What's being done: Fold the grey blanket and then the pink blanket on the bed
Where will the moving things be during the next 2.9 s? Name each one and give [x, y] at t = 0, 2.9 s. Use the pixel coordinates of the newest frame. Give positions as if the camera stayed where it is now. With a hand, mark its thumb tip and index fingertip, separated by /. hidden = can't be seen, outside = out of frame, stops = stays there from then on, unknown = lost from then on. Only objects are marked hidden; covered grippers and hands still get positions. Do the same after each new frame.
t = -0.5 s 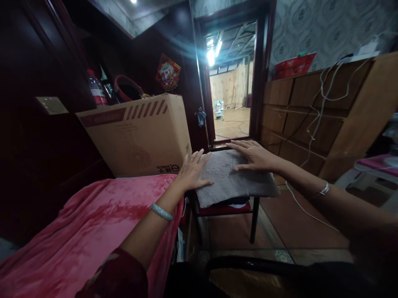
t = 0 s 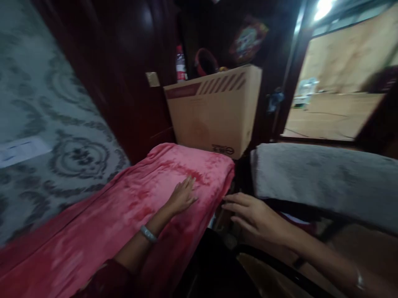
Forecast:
left hand: [195, 198]/[195, 179] outside
right hand: [233, 215]/[221, 209] [97, 229]/[94, 222]

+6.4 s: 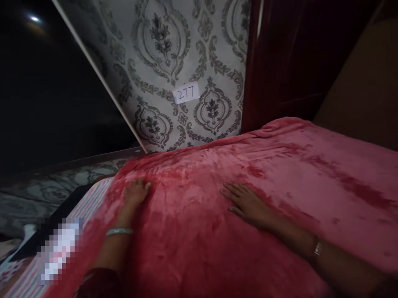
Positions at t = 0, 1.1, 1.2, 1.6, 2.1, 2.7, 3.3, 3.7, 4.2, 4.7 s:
pink fleece blanket: [224, 211] [224, 211] [231, 190] [235, 186] [249, 172] stops
left hand: [153, 182]/[148, 177] [220, 175]/[214, 166] [220, 175]/[214, 166] [219, 176]/[214, 167] [217, 177]/[212, 167] [215, 177]/[210, 168] [217, 174]/[211, 165] [219, 173]/[214, 163] [222, 172]/[216, 163] [235, 197]/[228, 181]
right hand: [227, 208]/[220, 192] [270, 144]/[264, 139] [270, 139]/[265, 133] [253, 130]/[249, 129] [257, 139]/[256, 130] [307, 139]/[310, 133] [334, 142]/[336, 137] [331, 148]/[331, 142] [323, 158]/[323, 150] [297, 183]/[295, 170]

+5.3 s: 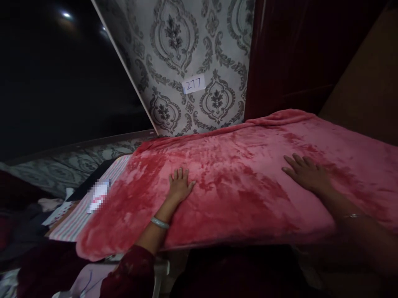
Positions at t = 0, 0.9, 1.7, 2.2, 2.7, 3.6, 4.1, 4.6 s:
left hand: [194, 180]/[188, 169] [192, 181]/[189, 170] [201, 182]/[196, 170] [204, 169]/[201, 161] [158, 166]/[153, 165] [187, 170]/[185, 161] [185, 166]/[184, 158] [195, 169]/[194, 159]
right hand: [281, 166]/[283, 157] [208, 176]/[206, 166] [283, 160]/[286, 153] [228, 172]/[225, 163] [227, 171]/[225, 162] [251, 149]/[253, 144] [310, 151]/[315, 146] [248, 163]/[245, 153]

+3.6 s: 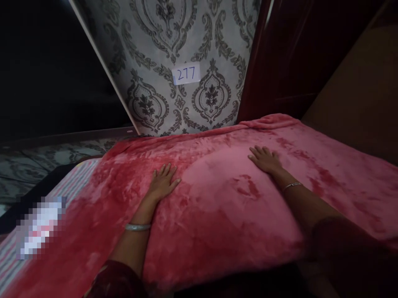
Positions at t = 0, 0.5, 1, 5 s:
left hand: [179, 179]/[176, 167] [176, 175]/[174, 164] [189, 179]/[187, 166] [88, 191]/[93, 182]
right hand: [249, 155]/[250, 148] [306, 158]/[308, 153] [249, 171]/[244, 159] [240, 188]/[234, 172]

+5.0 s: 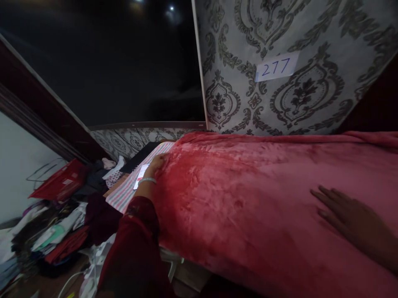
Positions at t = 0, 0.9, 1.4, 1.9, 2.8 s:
pink fleece blanket: [280, 203] [273, 209] [273, 207] [272, 208] [268, 216]
left hand: [166, 161]/[169, 155] [166, 156]/[170, 153] [158, 147]/[160, 147] [151, 140]/[152, 141] [149, 139]/[148, 144]
right hand: [321, 214]/[317, 190] [269, 179]/[264, 173] [260, 183]/[260, 169] [253, 179]/[255, 163] [287, 168]/[289, 170]

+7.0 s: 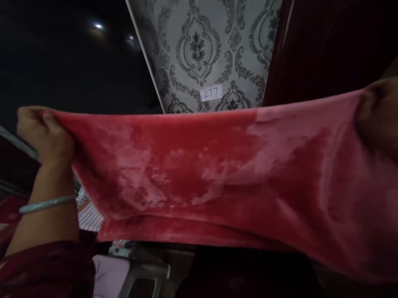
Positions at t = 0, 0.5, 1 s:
pink fleece blanket: [224, 178] [222, 152] [231, 192]
left hand: [49, 119]/[47, 112] [36, 100]/[64, 117] [141, 144]/[142, 145]

